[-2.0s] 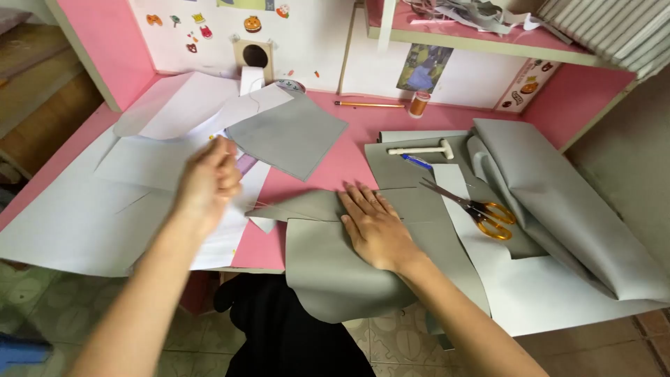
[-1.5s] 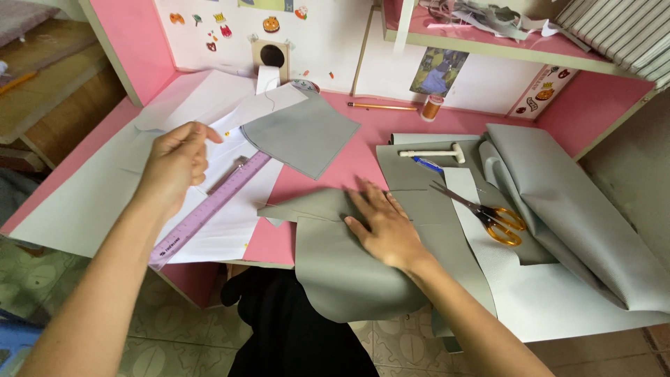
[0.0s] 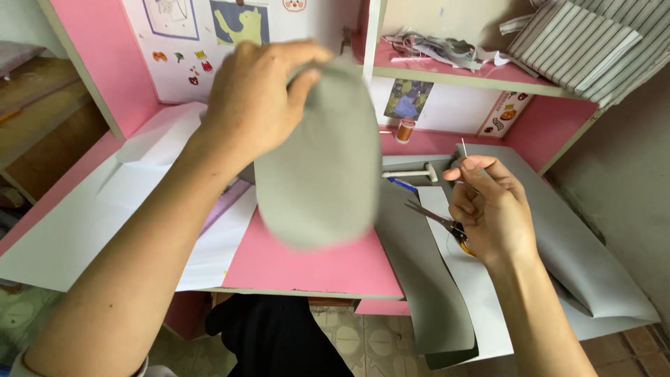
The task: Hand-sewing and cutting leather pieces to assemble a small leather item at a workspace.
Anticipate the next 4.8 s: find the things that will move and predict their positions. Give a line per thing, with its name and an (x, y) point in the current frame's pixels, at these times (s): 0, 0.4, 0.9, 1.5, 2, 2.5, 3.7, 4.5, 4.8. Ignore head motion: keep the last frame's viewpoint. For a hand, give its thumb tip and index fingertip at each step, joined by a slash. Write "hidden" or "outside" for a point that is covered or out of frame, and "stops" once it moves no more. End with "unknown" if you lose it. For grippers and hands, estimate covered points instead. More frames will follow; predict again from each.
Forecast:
grey rounded leather panel with stitched strip: (317, 147) (328, 212) (316, 211) (318, 209) (317, 209) (319, 196) (318, 207) stops
threaded sewing needle: (464, 149) (388, 184) (321, 216) (319, 222) (317, 222) hidden hidden hidden hidden
left hand: (307, 74)/(329, 61) (341, 283)/(347, 264) (290, 254)/(279, 234) (285, 239)/(269, 249) (282, 235)/(267, 247) (314, 208)/(324, 200) (288, 232)/(281, 245) (291, 234)/(289, 242) (287, 224)/(287, 232)
right hand: (467, 162)/(468, 170) (434, 187)/(436, 181) (324, 214)/(317, 216) (323, 215)/(316, 220) (323, 216)/(315, 220) (329, 219)/(324, 219) (328, 231)/(328, 226) stops

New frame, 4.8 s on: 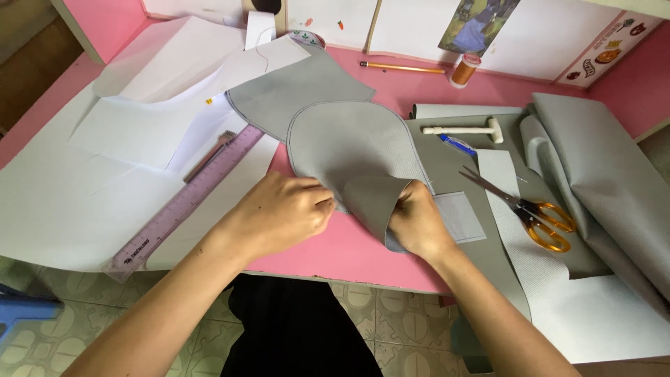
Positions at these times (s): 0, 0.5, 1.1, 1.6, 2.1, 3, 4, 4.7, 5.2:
grey rounded leather panel with stitched strip: (354, 178) (362, 167) (365, 164) (365, 180) (365, 191) (353, 150) (356, 149) stops
left hand: (310, 200)/(310, 211) (335, 180)/(407, 196) (362, 201)/(396, 209) (331, 209)/(328, 220) (330, 210)/(335, 213) (347, 185)/(329, 179) (345, 185)/(330, 179) (349, 185)/(332, 180) (356, 177)/(342, 183)
right hand: (362, 211)/(360, 206) (368, 213)/(365, 209) (374, 211)/(370, 210) (360, 207)/(353, 210) (414, 170)/(404, 167) (383, 190)/(369, 185) (382, 193)/(368, 189) (382, 190)/(366, 187) (382, 188)/(367, 183)

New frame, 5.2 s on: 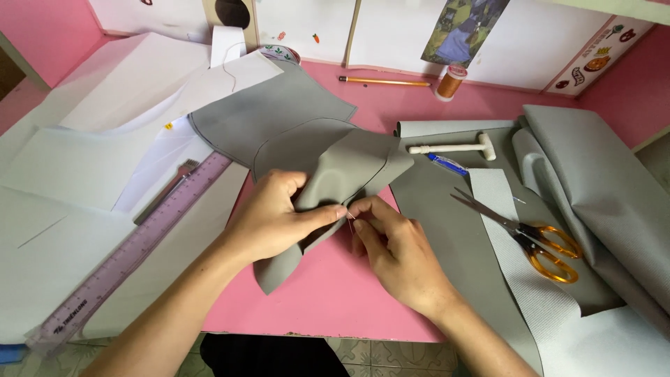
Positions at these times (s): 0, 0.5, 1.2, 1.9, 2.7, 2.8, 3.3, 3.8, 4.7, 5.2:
left hand: (333, 211)/(317, 219) (354, 226)/(326, 216) (344, 225)/(308, 216) (333, 220)/(319, 219) (333, 219)/(321, 219) (332, 218)/(322, 217) (332, 217)/(322, 216) (335, 208)/(329, 218) (334, 214)/(324, 216) (335, 215)/(322, 219)

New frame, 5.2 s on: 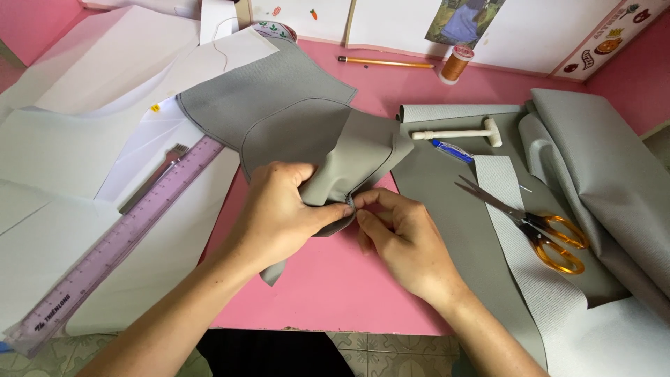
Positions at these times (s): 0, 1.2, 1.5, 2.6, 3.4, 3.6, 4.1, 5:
grey rounded leather panel with stitched strip: (327, 159) (329, 159) (330, 158) (331, 158) (327, 160) (326, 160) (328, 161) (345, 156)
left hand: (336, 206)/(322, 209) (340, 199)/(317, 212) (345, 197)/(318, 210) (347, 203)/(323, 213) (344, 204)/(307, 212) (343, 206)/(305, 212) (348, 204)/(326, 210) (359, 214)/(363, 211)
right hand: (362, 217)/(344, 213) (369, 210)/(347, 209) (371, 210)/(350, 211) (364, 209)/(352, 217) (362, 208)/(348, 214) (361, 208)/(347, 215) (362, 207)/(349, 215) (374, 206)/(363, 214)

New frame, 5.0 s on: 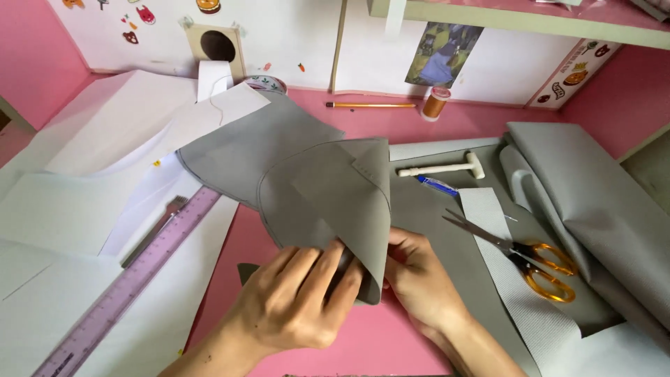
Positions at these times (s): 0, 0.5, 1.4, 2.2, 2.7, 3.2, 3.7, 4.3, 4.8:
grey rounded leather panel with stitched strip: (330, 209) (344, 221) (347, 242) (342, 270) (354, 343) (359, 370) (367, 340) (362, 352) (330, 352)
orange-handled scissors: (517, 253) (517, 253) (517, 253) (517, 253) (517, 253) (517, 253) (529, 261) (546, 248) (477, 296)
threaded sewing needle: hidden hidden hidden (353, 250) (365, 290) (356, 272) hidden hidden hidden
left hand: (341, 270)/(347, 264) (330, 284)/(350, 275) (341, 284)/(339, 268) (347, 262)/(351, 250) (357, 294)/(357, 289) (346, 264)/(343, 266) (357, 300)/(357, 302) (339, 280)/(343, 293) (337, 309)/(340, 234)
right hand: (362, 251)/(352, 260) (363, 269)/(356, 269) (361, 218)/(362, 213) (380, 206)/(392, 197) (510, 254)/(517, 223) (365, 316)/(353, 288) (575, 294)/(554, 260) (578, 289)/(565, 250) (499, 342)/(469, 299)

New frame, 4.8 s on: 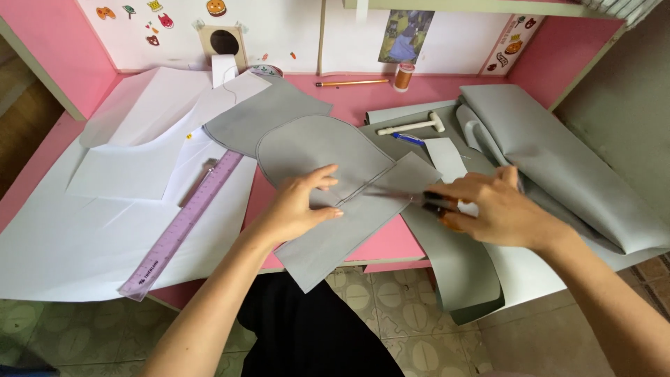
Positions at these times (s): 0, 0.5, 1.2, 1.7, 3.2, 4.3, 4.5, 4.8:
grey rounded leather panel with stitched strip: (337, 188) (324, 190) (339, 189) (348, 184) (348, 184) (325, 182) stops
orange-handled scissors: (434, 202) (405, 213) (440, 198) (468, 174) (466, 184) stops
left hand: (339, 214)/(336, 166) (330, 222)/(328, 166) (336, 226)/(331, 165) (344, 165)/(351, 165) (329, 124)/(337, 145) (368, 243)/(367, 234) (373, 260)/(374, 234) (373, 267)/(371, 238)
right hand: (445, 217)/(426, 197) (422, 225)/(403, 204) (451, 218)/(435, 192) (477, 193)/(473, 160) (397, 115)/(361, 116) (336, 178)/(329, 182) (337, 188)/(327, 189) (337, 180)/(329, 191)

